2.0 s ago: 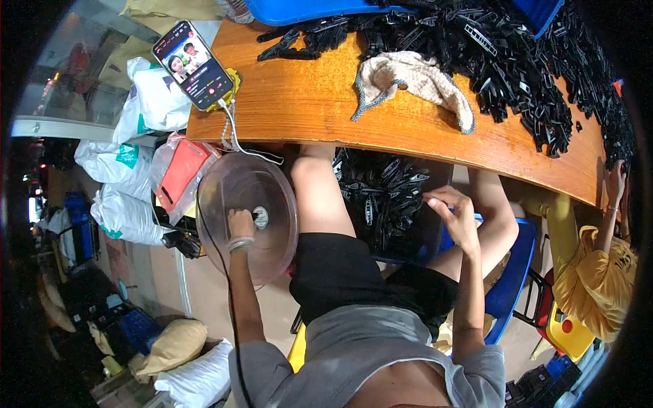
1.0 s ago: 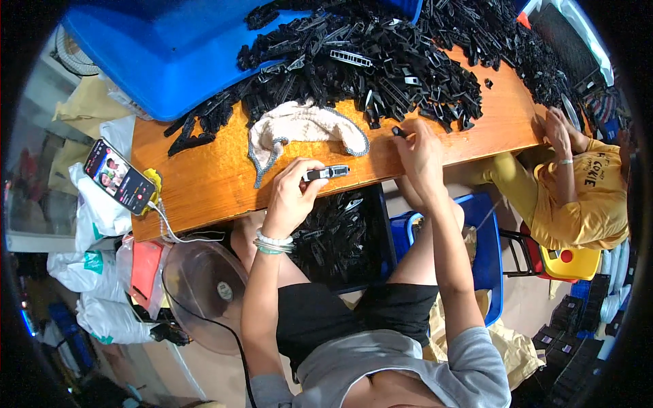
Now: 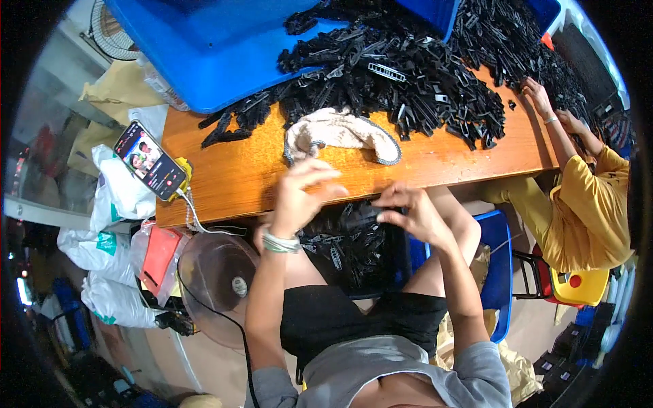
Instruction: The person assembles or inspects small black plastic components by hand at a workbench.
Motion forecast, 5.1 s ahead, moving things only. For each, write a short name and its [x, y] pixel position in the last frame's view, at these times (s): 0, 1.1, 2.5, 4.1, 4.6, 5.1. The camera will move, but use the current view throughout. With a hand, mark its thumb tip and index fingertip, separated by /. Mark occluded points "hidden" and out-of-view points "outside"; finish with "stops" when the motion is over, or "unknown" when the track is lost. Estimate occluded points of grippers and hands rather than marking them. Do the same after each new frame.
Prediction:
long black plastic clip body: hidden [236, 299] [346, 182] hidden hidden hidden
long black plastic clip body: [235, 135] [235, 135] [235, 135] [241, 148] [222, 302] [307, 184]
left hand: [340, 189]/[335, 176] [236, 300]/[237, 298] [341, 189]/[329, 179] [229, 162]/[223, 158] [219, 294]/[219, 291] [333, 203]/[329, 200]
right hand: [378, 220]/[377, 203] [367, 245]/[365, 239] [383, 160]/[383, 148] [370, 245]/[365, 232] [370, 249]/[367, 242] [430, 168]/[435, 153]

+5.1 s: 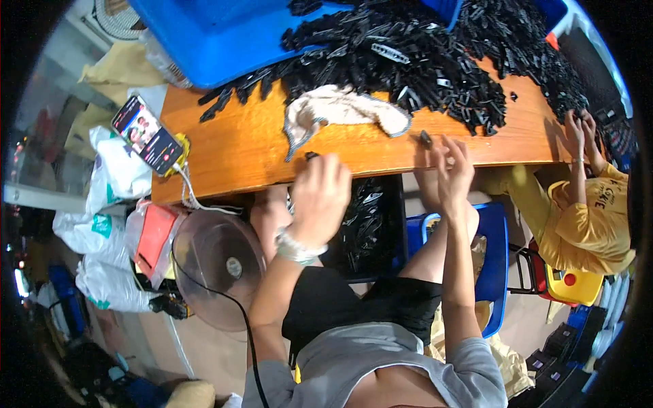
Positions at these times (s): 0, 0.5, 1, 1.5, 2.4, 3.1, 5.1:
long black plastic clip body: [311, 156] [373, 148] [371, 152] [369, 154] hidden hidden hidden
small black plastic clip cap: [425, 139] [425, 139] [414, 133] [383, 147] hidden hidden hidden
long black plastic clip body: [211, 112] [211, 112] [211, 112] [211, 112] [219, 112] [242, 247] hidden
left hand: [337, 177]/[333, 173] [364, 153]/[362, 136] [358, 158]/[354, 146] [357, 160]/[356, 149] [214, 121]/[208, 116] [251, 259]/[241, 247] [228, 99]/[219, 95]
right hand: [434, 151]/[439, 137] [426, 150]/[420, 139] [408, 145]/[418, 132] [391, 159]/[388, 146] [380, 205]/[380, 190] [420, 119]/[417, 111] [384, 209]/[377, 193]

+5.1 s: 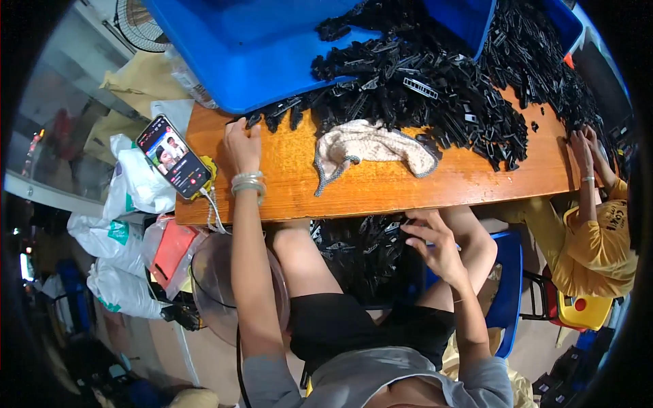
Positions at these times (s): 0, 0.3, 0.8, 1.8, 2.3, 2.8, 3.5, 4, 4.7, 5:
long black plastic clip body: [253, 120] [251, 125] [236, 307] [388, 187] [391, 189] [389, 192] [386, 234] hidden hidden hidden
small black plastic clip cap: hidden hidden hidden hidden [413, 183] [406, 190] [401, 231] hidden hidden hidden
long black plastic clip body: [238, 120] [238, 120] [238, 120] [238, 120] [238, 120] [238, 120] [238, 120] [249, 128] [245, 276] [309, 224]
left hand: [256, 123]/[247, 118] [248, 139]/[243, 132] [241, 296]/[240, 291] [378, 194]/[376, 183] [377, 194]/[376, 183] [377, 196]/[377, 184] [314, 155]/[311, 151] [239, 145]/[236, 134] [241, 286]/[241, 276] [288, 241]/[286, 229]
right hand: [408, 244]/[403, 229] [410, 246]/[405, 233] [397, 255]/[391, 243] [442, 159]/[448, 149] [419, 180]/[410, 171] [411, 196]/[406, 181] [408, 239]/[401, 222] [398, 261]/[393, 250] [395, 260]/[390, 254] [412, 246]/[407, 240]

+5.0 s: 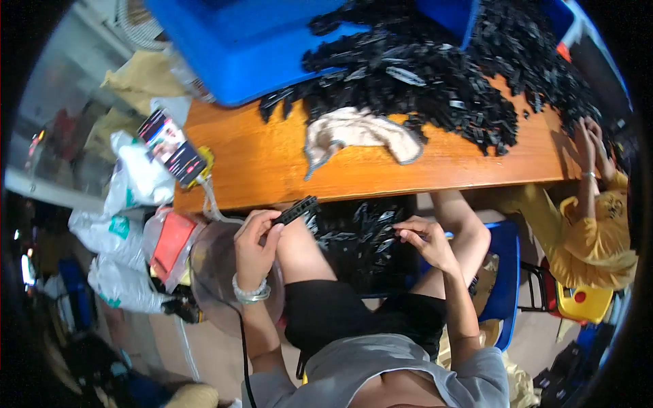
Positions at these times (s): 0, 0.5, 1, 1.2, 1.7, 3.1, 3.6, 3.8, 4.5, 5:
long black plastic clip body: [296, 211] [373, 162] [388, 164] [392, 166] [388, 168] [383, 171] [385, 163] stops
small black plastic clip cap: hidden hidden hidden hidden hidden [394, 174] hidden hidden hidden [399, 195]
left hand: [277, 229]/[274, 217] [382, 191]/[385, 178] [366, 170]/[373, 151] [371, 172]/[373, 156] [372, 175]/[370, 161] stops
right hand: [400, 232]/[395, 227] [451, 117]/[452, 110] [437, 121]/[435, 116] [433, 127]/[434, 117] [427, 142]/[424, 132] [401, 177]/[401, 165] [424, 181]/[422, 172] [419, 195]/[418, 188] [395, 227]/[396, 228] [399, 201]/[401, 187]

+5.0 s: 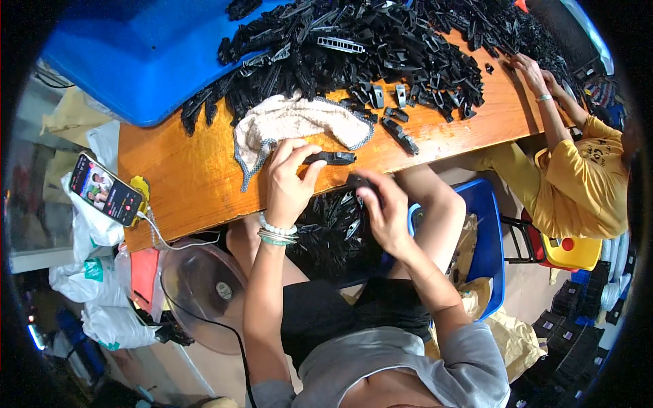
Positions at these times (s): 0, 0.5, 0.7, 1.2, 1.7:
small black plastic clip cap: [357, 182] [343, 158] [341, 159] hidden hidden
left hand: [321, 162]/[317, 150] [327, 165]/[325, 153] [327, 165]/[321, 151] [307, 139]/[304, 143] [308, 132]/[309, 139]
right hand: [358, 188]/[357, 173] [350, 165]/[346, 147] [346, 174]/[345, 158] [345, 238]/[343, 225] [336, 287]/[337, 280]

